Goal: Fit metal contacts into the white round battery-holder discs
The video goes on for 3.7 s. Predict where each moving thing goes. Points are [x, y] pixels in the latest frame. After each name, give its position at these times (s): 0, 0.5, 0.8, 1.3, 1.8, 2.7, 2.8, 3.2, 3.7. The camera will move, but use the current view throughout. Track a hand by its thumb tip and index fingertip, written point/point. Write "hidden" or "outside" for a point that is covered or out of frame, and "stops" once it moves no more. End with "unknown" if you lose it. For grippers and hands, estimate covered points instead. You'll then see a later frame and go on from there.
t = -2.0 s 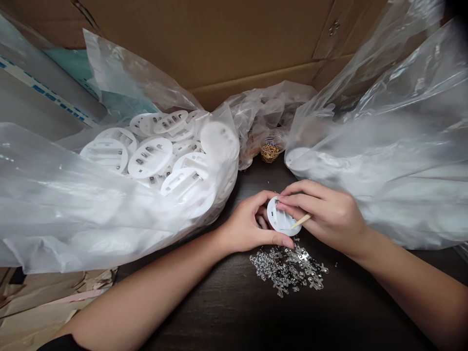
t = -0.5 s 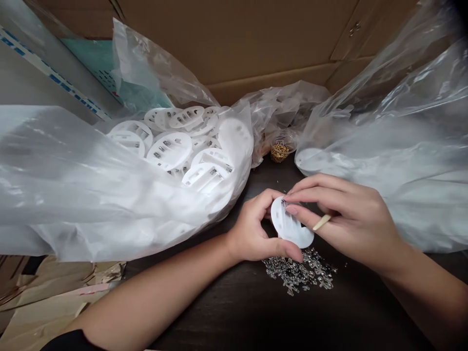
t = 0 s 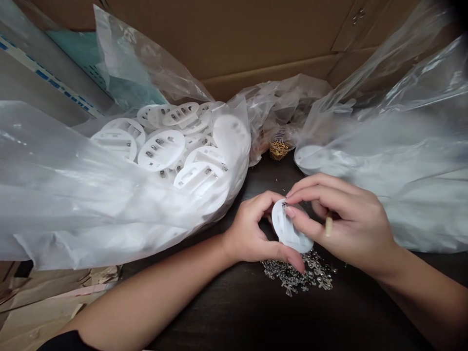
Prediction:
white round battery-holder disc: [292, 226] [291, 228] [292, 230] [297, 212] [285, 208] [284, 208] [284, 208] [284, 209] [284, 212]
thin wooden stick: [330, 223] [333, 226] [328, 238] [361, 171] [317, 160] [319, 165] [319, 165] [319, 166] [312, 165]
small silver metal contact: [284, 206] [284, 206] [285, 209] [289, 197] [279, 197] [278, 195] [279, 195] [279, 195] [279, 199]
left hand: [307, 284]/[289, 213] [304, 288]/[292, 213] [308, 286]/[292, 216] [312, 235]/[296, 201] [292, 211]/[288, 196] [289, 210]/[284, 199] [289, 211]/[284, 201] [288, 213]/[285, 200] [289, 215]/[283, 207]
right hand: [291, 208]/[291, 203] [290, 212]/[292, 212] [292, 215]/[293, 220] [325, 161]/[326, 189] [309, 127]/[314, 178] [305, 144]/[317, 178] [304, 145]/[316, 178] [306, 145]/[317, 179] [295, 147]/[309, 179]

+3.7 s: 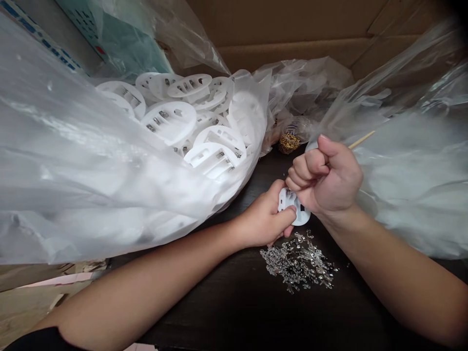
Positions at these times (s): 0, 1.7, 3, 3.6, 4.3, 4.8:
white round battery-holder disc: [294, 207] [299, 207] [303, 208] [294, 202] [300, 198] [303, 198]
thin wooden stick: [338, 156] [409, 183] [327, 235] [343, 201] [374, 219] [338, 233]
small silver metal contact: [289, 193] [293, 192] hidden [311, 201] [323, 217] [320, 216]
left hand: [298, 210]/[293, 202] [306, 212]/[301, 196] [313, 235]/[306, 192] [300, 226]/[285, 175] [311, 222]/[316, 212] [320, 217]/[316, 215]
right hand: [323, 134]/[328, 173] [335, 174]/[342, 193] [307, 226]/[304, 229] [314, 202]/[313, 206] [350, 211]/[342, 219] [326, 221]/[320, 219]

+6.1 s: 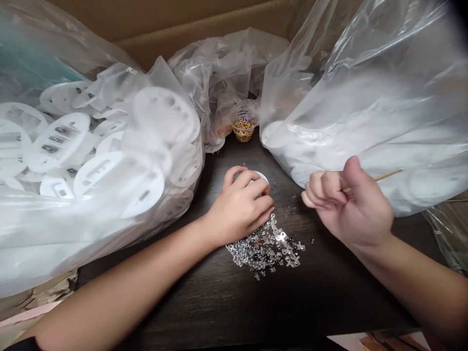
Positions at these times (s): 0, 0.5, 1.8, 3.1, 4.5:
white round battery-holder disc: [255, 183] [253, 184] [242, 182] [233, 190] [232, 191]
thin wooden stick: [358, 185] [337, 227] [277, 236] [290, 224] [256, 242]
small silver metal contact: [293, 204] [307, 203] hidden hidden hidden
left hand: [272, 206]/[268, 206] [269, 214]/[276, 212] [240, 174]/[228, 180] [222, 173]/[238, 177] [221, 172]/[239, 178]
right hand: [358, 158]/[351, 211] [322, 215]/[308, 199] [269, 224]/[262, 219] [274, 216]/[271, 218] [248, 230]/[246, 228]

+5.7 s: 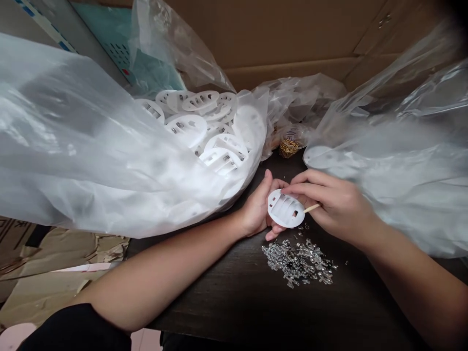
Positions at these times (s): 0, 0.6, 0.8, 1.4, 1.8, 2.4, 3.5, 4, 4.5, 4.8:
white round battery-holder disc: [286, 209] [287, 209] [289, 211] [286, 209] [286, 209] [286, 210] [285, 209] [289, 204] [306, 200] [303, 201]
thin wooden stick: [314, 207] [314, 210] [318, 210] [321, 224] [328, 218] [312, 225] [311, 223] [319, 213] [341, 196] [332, 198]
small silver metal contact: hidden [284, 195] [284, 195] [287, 195] [288, 195] [285, 193] [285, 194] [288, 188] [299, 184] [296, 187]
left hand: [269, 169]/[294, 194] [269, 171]/[293, 198] [271, 175]/[293, 199] [271, 180]/[291, 197] [270, 179]/[290, 197] [272, 179]/[290, 197] [271, 177]/[290, 198] [276, 177]/[293, 194] [319, 228]/[306, 188] [318, 228]/[303, 191]
right hand: [302, 196]/[282, 193] [293, 200]/[286, 197] [292, 201]/[287, 193] [293, 204]/[289, 196] [294, 202]/[292, 195] [292, 201]/[288, 192] [292, 201]/[290, 193] [294, 195]/[290, 186] [305, 187]/[301, 187] [303, 189]/[301, 195]

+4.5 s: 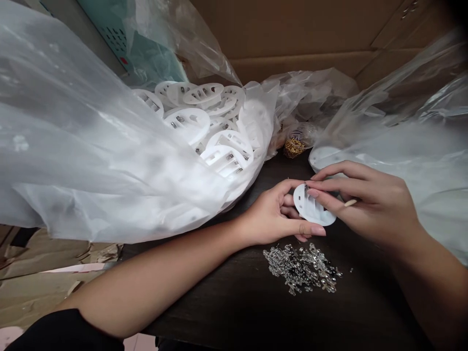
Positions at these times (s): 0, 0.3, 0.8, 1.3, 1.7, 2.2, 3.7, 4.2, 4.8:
white round battery-holder disc: [314, 205] [310, 205] [298, 206] [292, 210] [293, 211] [292, 210] [290, 217] [286, 216] [286, 212]
thin wooden stick: [352, 202] [342, 203] [356, 186] [345, 155] [331, 156] [333, 159] [303, 203] [296, 198] [344, 253]
small silver metal contact: [306, 187] [302, 189] [295, 190] [291, 195] [289, 197] [288, 197] hidden hidden [308, 219]
left hand: [328, 236]/[314, 192] [327, 235]/[309, 194] [297, 204]/[300, 193] [290, 189]/[301, 202] [292, 185]/[298, 201] [284, 176]/[296, 208] [280, 180]/[297, 214] [277, 178]/[288, 211] [293, 196]/[286, 203]
right hand: [313, 190]/[309, 190] [310, 192]/[308, 199] [323, 181]/[315, 179] [345, 114]/[334, 165] [327, 120]/[324, 170] [318, 133]/[318, 172] [296, 207]/[308, 211] [291, 202]/[294, 205] [311, 221]/[312, 220]

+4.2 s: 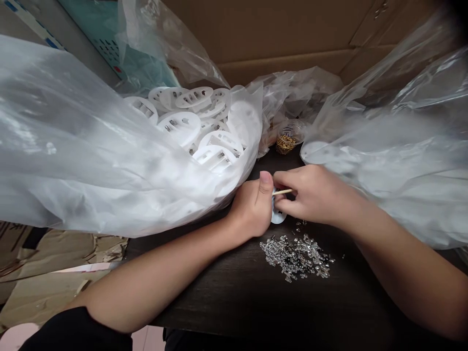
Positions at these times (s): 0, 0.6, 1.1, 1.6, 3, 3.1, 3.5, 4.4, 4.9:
white round battery-holder disc: [276, 208] [280, 205] [289, 202] stops
thin wooden stick: [287, 191] [331, 238] [321, 243] [328, 233] [328, 226] [329, 226] [337, 226] [325, 227] [327, 220]
small silver metal contact: hidden [298, 210] [302, 205] [300, 203] [298, 198] [300, 199] [304, 202] [295, 195] [297, 197]
left hand: [266, 173]/[279, 204] [285, 189]/[279, 197] [304, 209]/[301, 210] [302, 200]/[306, 202] [296, 203]/[298, 204] [297, 204]/[299, 202] [302, 205]/[306, 205] [295, 199]/[293, 204] [294, 201]/[293, 206]
right hand: [282, 196]/[285, 198] [301, 212]/[302, 211] [300, 216]/[302, 212] [302, 209]/[305, 202] [301, 203]/[299, 198] [303, 203]/[299, 197] [306, 203]/[302, 200] [298, 204]/[295, 191] [303, 201]/[298, 195]

